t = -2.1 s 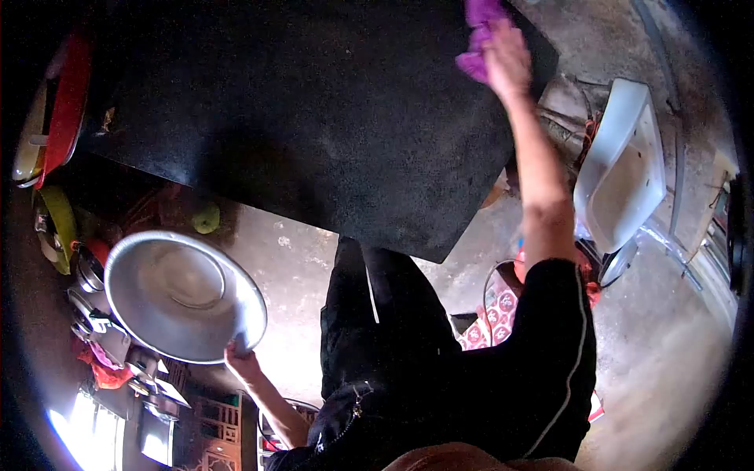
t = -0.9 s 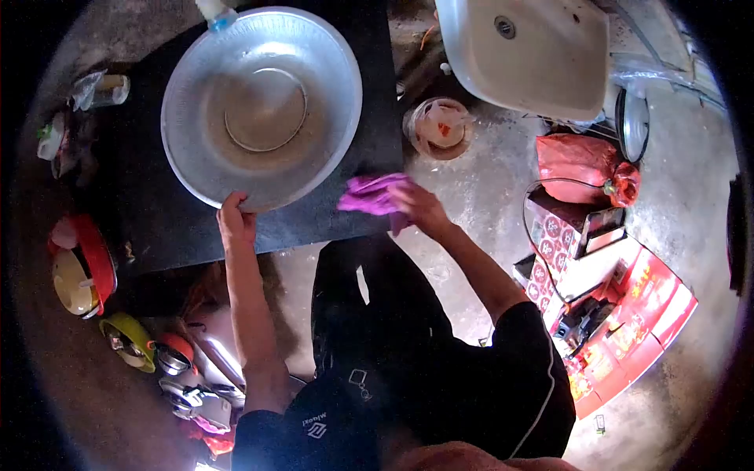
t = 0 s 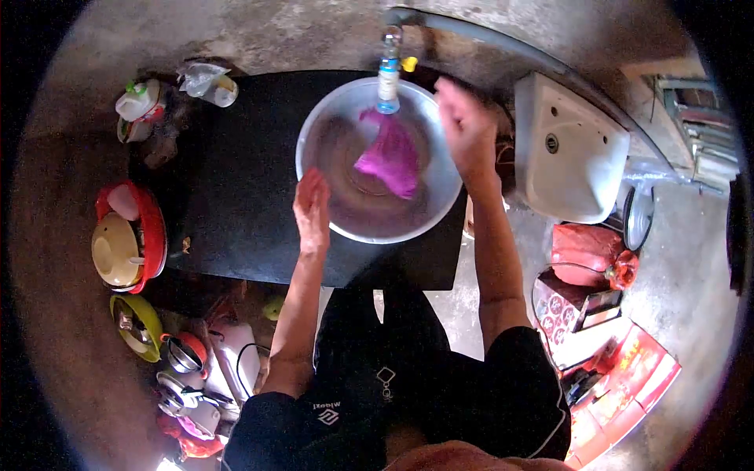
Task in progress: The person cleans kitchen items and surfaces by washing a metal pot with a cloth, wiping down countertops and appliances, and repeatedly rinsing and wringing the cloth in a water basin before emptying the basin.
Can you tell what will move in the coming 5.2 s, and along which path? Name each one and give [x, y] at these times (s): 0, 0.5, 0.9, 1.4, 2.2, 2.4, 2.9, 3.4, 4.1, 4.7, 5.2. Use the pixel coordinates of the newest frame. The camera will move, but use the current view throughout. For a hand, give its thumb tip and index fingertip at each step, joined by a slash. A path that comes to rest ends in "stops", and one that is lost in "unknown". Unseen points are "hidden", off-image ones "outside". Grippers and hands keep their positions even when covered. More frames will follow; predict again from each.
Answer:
metal basin: [381, 160] [370, 157] [368, 157] [363, 161] [364, 161] [366, 160] [367, 164] [380, 158] stops
purple cloth: [390, 155] [390, 155] [388, 145] [414, 138] [417, 152] [378, 186] [390, 159] [382, 168] [371, 158] [370, 167] [377, 140]
left hand: [322, 185]/[315, 171] [306, 177]/[290, 160] [307, 173]/[294, 150] [308, 172]/[295, 155] [309, 168]/[295, 155] [310, 168]/[295, 155] [310, 171]/[294, 157] [357, 165]/[356, 153] [358, 147]/[345, 148] [375, 138]/[389, 144] [369, 117]/[384, 120]
right hand: [431, 109]/[437, 91] [446, 89]/[444, 85] [400, 151]/[401, 149] [433, 168]/[430, 155] [390, 164]/[398, 150] [354, 204]/[354, 188] [368, 173]/[374, 152] [395, 151]/[396, 143] [400, 147]/[411, 134] [365, 141]/[374, 141] [391, 121]/[395, 127]

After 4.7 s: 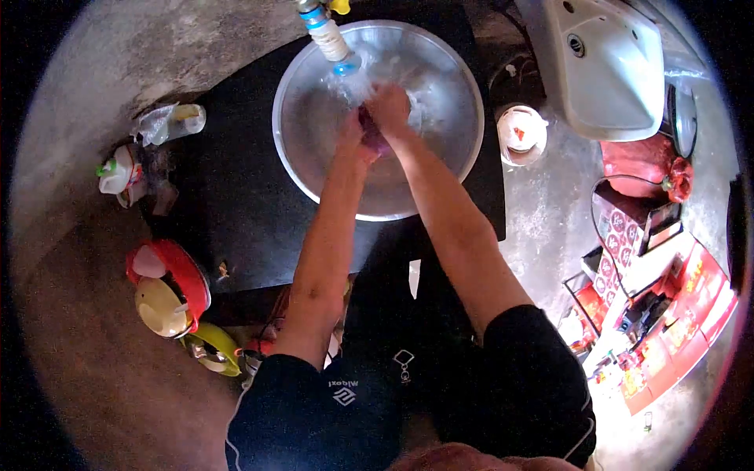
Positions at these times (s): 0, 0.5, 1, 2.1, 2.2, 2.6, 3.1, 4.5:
purple cloth: [372, 131] [368, 99] [358, 118] [364, 147] [355, 148] [336, 193] [366, 143] [397, 154]
left hand: [362, 99]/[381, 99] [343, 80]/[363, 76] [347, 94]/[362, 96] [354, 142]/[379, 138] [344, 144]/[371, 134] [310, 185]/[316, 163] [376, 146]/[377, 139] [406, 164]/[385, 156]
right hand: [352, 107]/[363, 102] [371, 73]/[380, 78] [351, 95]/[360, 98] [310, 14]/outside [326, 33]/outside [369, 138]/[364, 121] [362, 132]/[356, 115] [368, 124]/[364, 122]

